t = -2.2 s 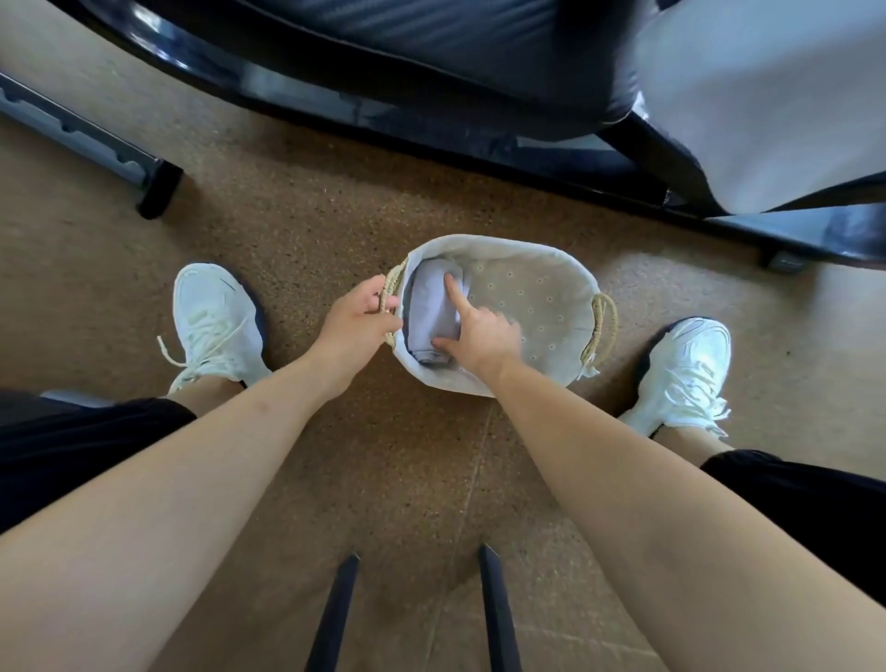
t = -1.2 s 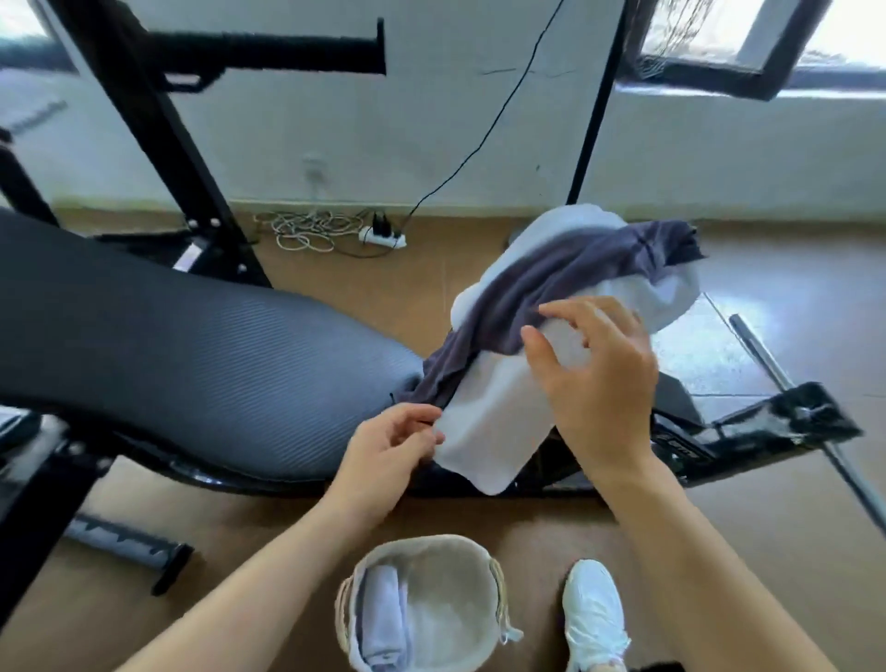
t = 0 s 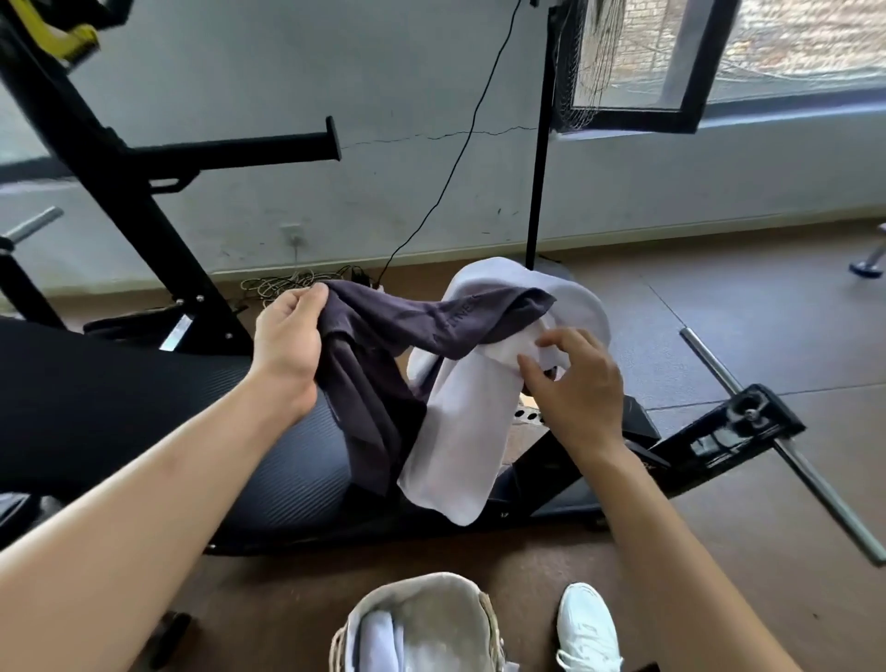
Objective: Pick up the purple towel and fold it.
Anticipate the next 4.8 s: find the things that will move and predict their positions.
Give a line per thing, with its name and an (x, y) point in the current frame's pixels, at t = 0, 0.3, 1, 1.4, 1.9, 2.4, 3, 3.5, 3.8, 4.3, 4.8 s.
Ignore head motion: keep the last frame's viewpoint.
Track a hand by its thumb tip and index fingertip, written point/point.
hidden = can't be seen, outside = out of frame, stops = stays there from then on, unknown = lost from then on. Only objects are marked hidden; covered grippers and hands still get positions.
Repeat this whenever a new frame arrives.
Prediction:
purple towel: (388, 353) (380, 412) (415, 609) outside outside (404, 668) (443, 610) outside outside (464, 626) (496, 601)
left hand: (322, 286)/(330, 302) (322, 344)/(332, 364) outside outside outside outside outside outside outside outside outside
right hand: (524, 360)/(538, 346) (402, 432)/(407, 374) (457, 602)/(445, 614) outside outside outside (556, 589)/(549, 596) outside outside (464, 658)/(451, 664) (582, 586)/(572, 593)

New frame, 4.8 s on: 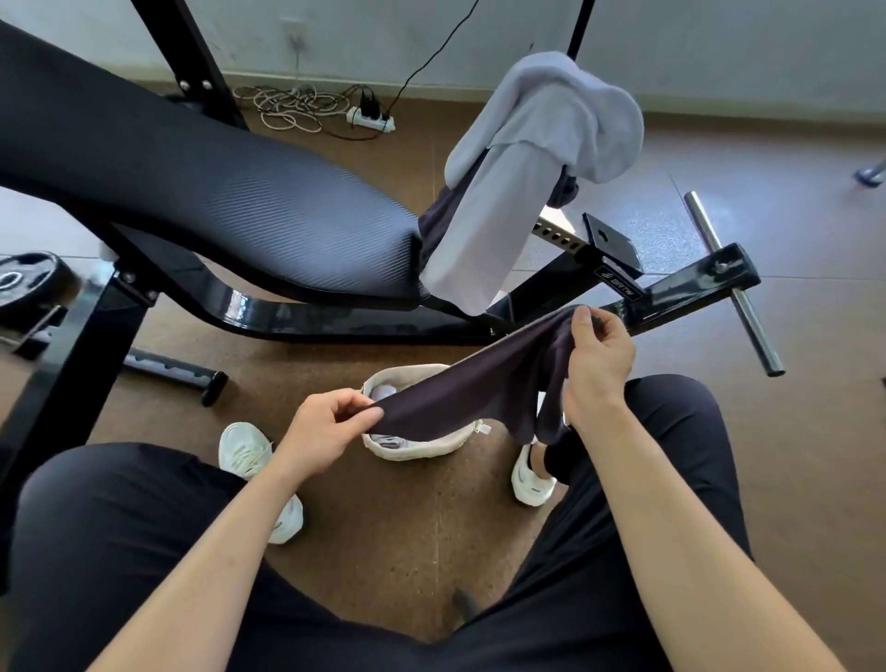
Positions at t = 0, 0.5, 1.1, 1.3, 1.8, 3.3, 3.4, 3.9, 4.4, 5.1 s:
purple towel: (485, 381) (421, 409) (419, 448) (415, 447) (408, 436) (434, 406) (420, 402) (427, 404) (418, 410) (409, 426)
left hand: (378, 411)/(383, 411) (387, 397)/(392, 385) (395, 402)/(402, 387) (388, 419)/(408, 387) (388, 406)/(390, 375) (325, 381)/(331, 372) (313, 372)/(320, 359) (330, 407)/(332, 386) (339, 380)/(338, 379) (400, 394)/(403, 379)
right hand: (583, 310)/(576, 311) (471, 360)/(480, 349) (411, 390)/(405, 380) (405, 405)/(406, 382) (426, 390)/(419, 385) (541, 343)/(538, 343) (534, 344)/(530, 345) (512, 364)/(512, 354) (498, 354)/(502, 354) (420, 390)/(414, 377)

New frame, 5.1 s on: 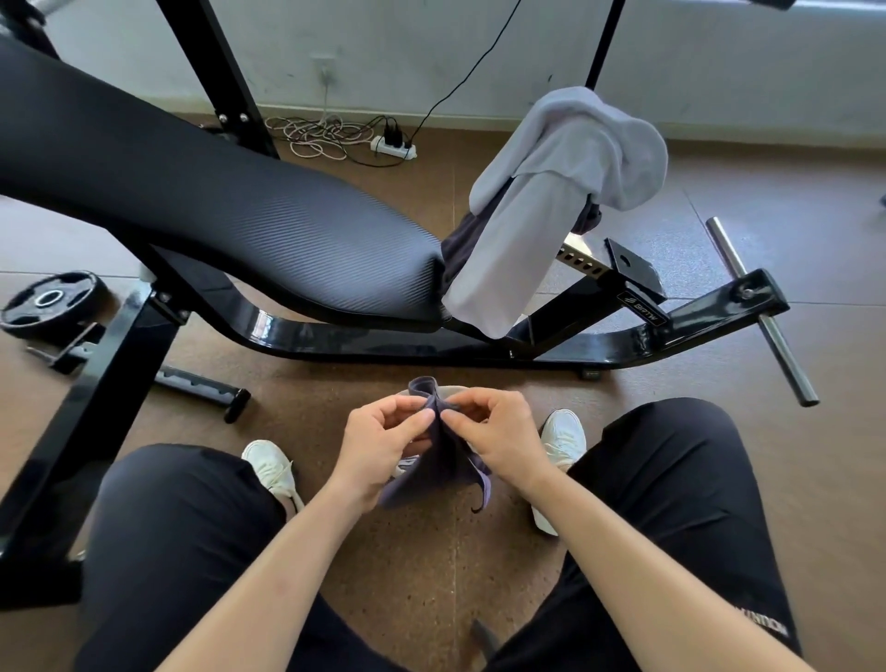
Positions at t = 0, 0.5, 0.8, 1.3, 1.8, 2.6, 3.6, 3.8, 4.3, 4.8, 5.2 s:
purple towel: (436, 450) (424, 447) (427, 459) (453, 450) (427, 444) (438, 478) (510, 417) (500, 413) (501, 403) (477, 396) (455, 417)
left hand: (428, 417)/(430, 402) (422, 423)/(428, 411) (413, 423)/(436, 414) (416, 452)/(411, 407) (410, 412)/(414, 405) (410, 429)/(428, 409) (399, 440)/(402, 436) (392, 427)/(386, 418) (389, 442)/(389, 411) (354, 391)/(362, 382) (373, 395)/(373, 387)
right hand: (447, 413)/(441, 400) (434, 425)/(434, 401) (440, 425)/(440, 402) (468, 413)/(461, 405) (475, 418)/(471, 395) (462, 437)/(428, 421) (615, 366)/(610, 336) (608, 367)/(604, 340) (615, 364)/(609, 330) (598, 363)/(587, 334) (537, 382)/(523, 353)

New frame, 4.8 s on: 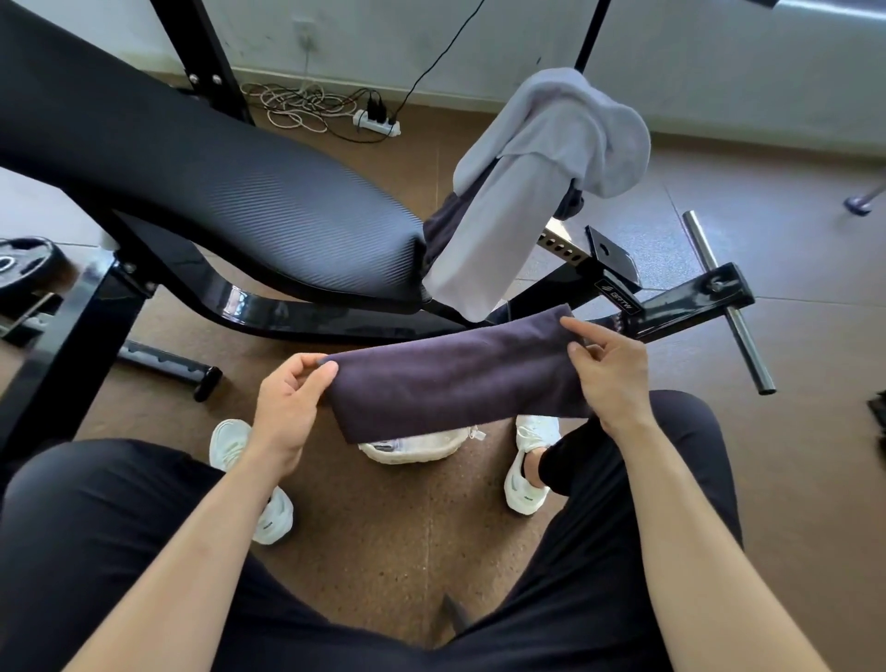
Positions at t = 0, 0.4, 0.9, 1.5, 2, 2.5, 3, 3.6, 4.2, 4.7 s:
purple towel: (454, 377) (430, 397) (401, 415) (417, 411) (437, 401) (403, 442) (407, 444) (442, 400) (419, 430) (419, 419)
left hand: (330, 369)/(338, 361) (350, 374)/(350, 365) (391, 391)/(389, 379) (379, 385)/(385, 368) (388, 393)/(386, 386) (387, 379)/(383, 382) (386, 383)/(390, 380) (355, 390)/(362, 394) (408, 415)/(412, 396) (402, 422)/(402, 382)
right hand: (573, 347)/(564, 318) (513, 364)/(501, 335) (423, 405)/(409, 376) (433, 390)/(428, 349) (481, 374)/(474, 356) (429, 437)/(404, 361) (451, 424)/(417, 374) (484, 392)/(468, 331) (467, 409)/(439, 383) (467, 414)/(445, 379)

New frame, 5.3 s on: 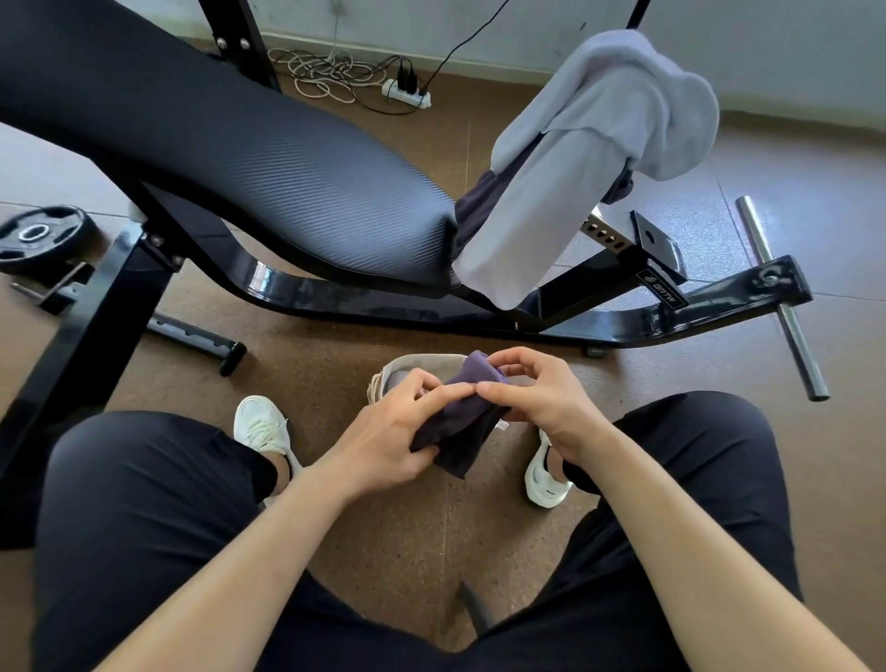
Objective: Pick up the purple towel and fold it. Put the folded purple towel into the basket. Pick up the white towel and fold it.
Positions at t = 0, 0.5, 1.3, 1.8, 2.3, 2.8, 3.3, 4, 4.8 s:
purple towel: (464, 416) (450, 422) (440, 424) (441, 404) (433, 398) (433, 393) stops
white towel: (622, 97) (622, 97) (622, 97) (622, 97) (622, 97) (622, 97) (622, 97) (652, 88) (639, 23)
left hand: (438, 447)/(470, 381) (467, 423)/(463, 362) (450, 440)/(437, 379) (442, 414)/(428, 382) (384, 403)/(377, 379) (391, 407)/(379, 380) (428, 326)/(429, 308) (601, 147)/(601, 102) outside
right hand: (477, 384)/(482, 364) (486, 394)/(467, 366) (449, 429)/(461, 372) (450, 406)/(443, 379) (430, 413)/(433, 383) (423, 410)/(431, 376) (480, 284)/(477, 283) (633, 144)/(642, 138) (672, 50)/outside

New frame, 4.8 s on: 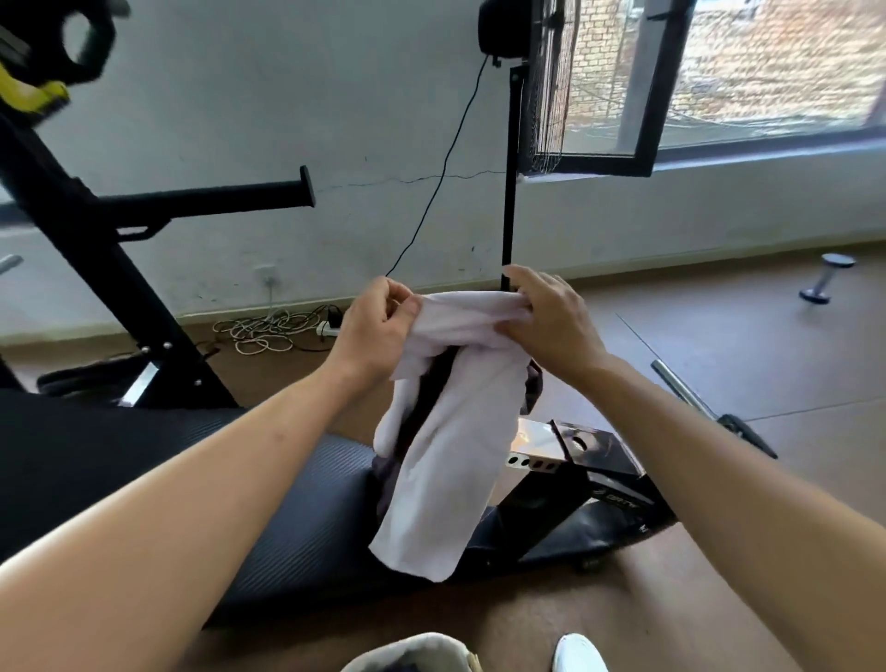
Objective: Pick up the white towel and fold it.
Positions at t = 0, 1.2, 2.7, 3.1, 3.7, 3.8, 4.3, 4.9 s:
white towel: (457, 321) outside outside outside outside outside outside outside
left hand: (413, 294)/(410, 301) (27, 519)/(31, 548) outside outside outside outside outside outside
right hand: (501, 327)/(505, 285) (287, 506)/(318, 540) outside outside outside outside outside outside

